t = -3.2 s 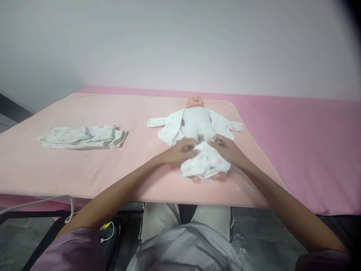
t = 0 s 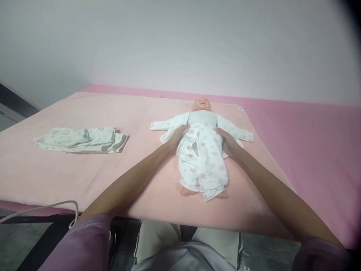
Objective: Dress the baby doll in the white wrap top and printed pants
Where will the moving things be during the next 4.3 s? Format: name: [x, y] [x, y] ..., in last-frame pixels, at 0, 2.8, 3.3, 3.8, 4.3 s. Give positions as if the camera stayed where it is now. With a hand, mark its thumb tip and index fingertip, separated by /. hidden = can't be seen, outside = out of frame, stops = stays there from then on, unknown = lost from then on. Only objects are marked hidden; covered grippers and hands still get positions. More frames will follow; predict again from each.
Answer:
white printed baby pants: [202, 160] [203, 148] stops
left hand: [193, 124]/[192, 132] [192, 116]/[192, 121] [196, 111]/[191, 117] [188, 120]/[187, 118] [178, 175]/[178, 176]

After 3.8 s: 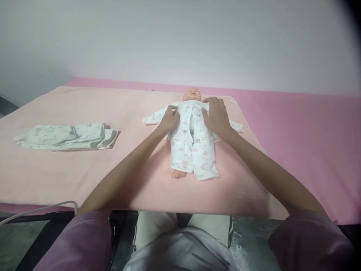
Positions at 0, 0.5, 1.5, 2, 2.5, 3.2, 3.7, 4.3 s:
white printed baby pants: [193, 140] [191, 141] [192, 155] [189, 156] stops
white baby wrap top: [192, 116] [192, 116] [192, 116] [192, 119] [192, 121] [192, 122] stops
left hand: [179, 114]/[178, 111] [170, 168]/[170, 169] [192, 192]/[192, 189] [174, 143]/[175, 139] [173, 141]/[170, 144] [178, 148]/[183, 141] [154, 129]/[150, 132] [154, 120]/[151, 124]
right hand: [202, 111]/[201, 109] [191, 169]/[187, 167] [222, 192]/[221, 187] [213, 144]/[205, 139] [215, 147]/[218, 150] [210, 150]/[206, 150] [228, 137]/[233, 139] [235, 127]/[239, 131]

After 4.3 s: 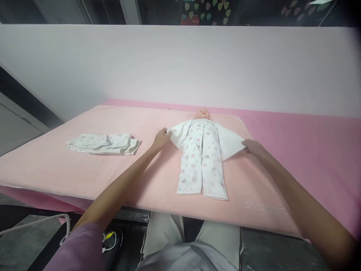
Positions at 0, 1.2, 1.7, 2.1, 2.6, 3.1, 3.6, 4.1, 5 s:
left hand: [171, 132]/[169, 135] [183, 127]/[185, 125] [199, 116]/[200, 114] [197, 122]/[201, 121] [199, 143]/[200, 143] [184, 151]/[183, 144] [183, 153]/[181, 149] [203, 129]/[199, 129] [205, 130]/[202, 131]
right hand: [241, 141]/[245, 145] [222, 130]/[219, 130] [208, 117]/[209, 117] [203, 134]/[210, 135] [210, 141]/[212, 145] [220, 155]/[221, 151] [222, 159]/[232, 162] [206, 129]/[210, 133] [211, 124]/[212, 127]

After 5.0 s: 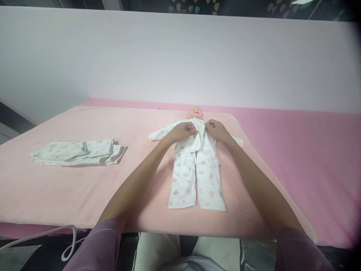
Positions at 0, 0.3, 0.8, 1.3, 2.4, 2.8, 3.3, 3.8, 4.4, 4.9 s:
left hand: [199, 132]/[195, 134] [198, 133]/[198, 135] [196, 137]/[196, 138] [197, 136]/[197, 136] [199, 133]/[196, 137] [199, 134]/[194, 136] [198, 135]/[196, 134] [197, 125]/[193, 126] stops
right hand: [204, 126]/[205, 129] [201, 132]/[201, 131] [200, 136]/[203, 134] [200, 136]/[200, 135] [198, 136]/[203, 136] [197, 155]/[196, 153] [204, 149]/[204, 152] [205, 124]/[202, 122] [200, 124]/[201, 123] [200, 125]/[198, 125]

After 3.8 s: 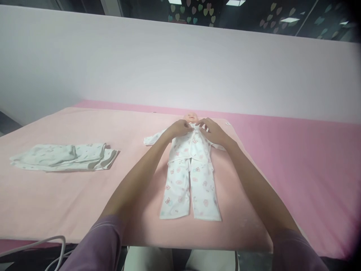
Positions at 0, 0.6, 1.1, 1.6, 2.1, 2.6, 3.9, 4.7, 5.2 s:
left hand: [193, 130]/[189, 131] [193, 131]/[190, 133] [194, 130]/[187, 133] [194, 130]/[187, 133] [194, 129]/[190, 132] [190, 123]/[190, 123] stops
right hand: [201, 130]/[197, 128] [196, 129]/[197, 128] [196, 131]/[194, 130] [196, 129]/[198, 131] [197, 128]/[198, 132] [196, 125]/[196, 124] [194, 126]/[192, 123] [195, 123]/[195, 124] [193, 123]/[196, 123]

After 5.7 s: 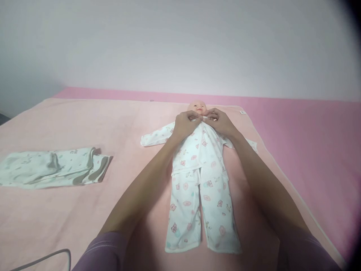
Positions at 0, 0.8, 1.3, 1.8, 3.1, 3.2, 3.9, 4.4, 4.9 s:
left hand: [203, 118]/[202, 119] [199, 117]/[198, 117] [174, 118]/[171, 118] unknown
right hand: [202, 120]/[205, 116] [202, 119]/[204, 116] [226, 127]/[227, 123] [253, 136]/[256, 137] [238, 234]/[235, 232] [240, 239]/[241, 231] [282, 142]/[270, 155] [281, 143]/[267, 153] [281, 142]/[266, 152]

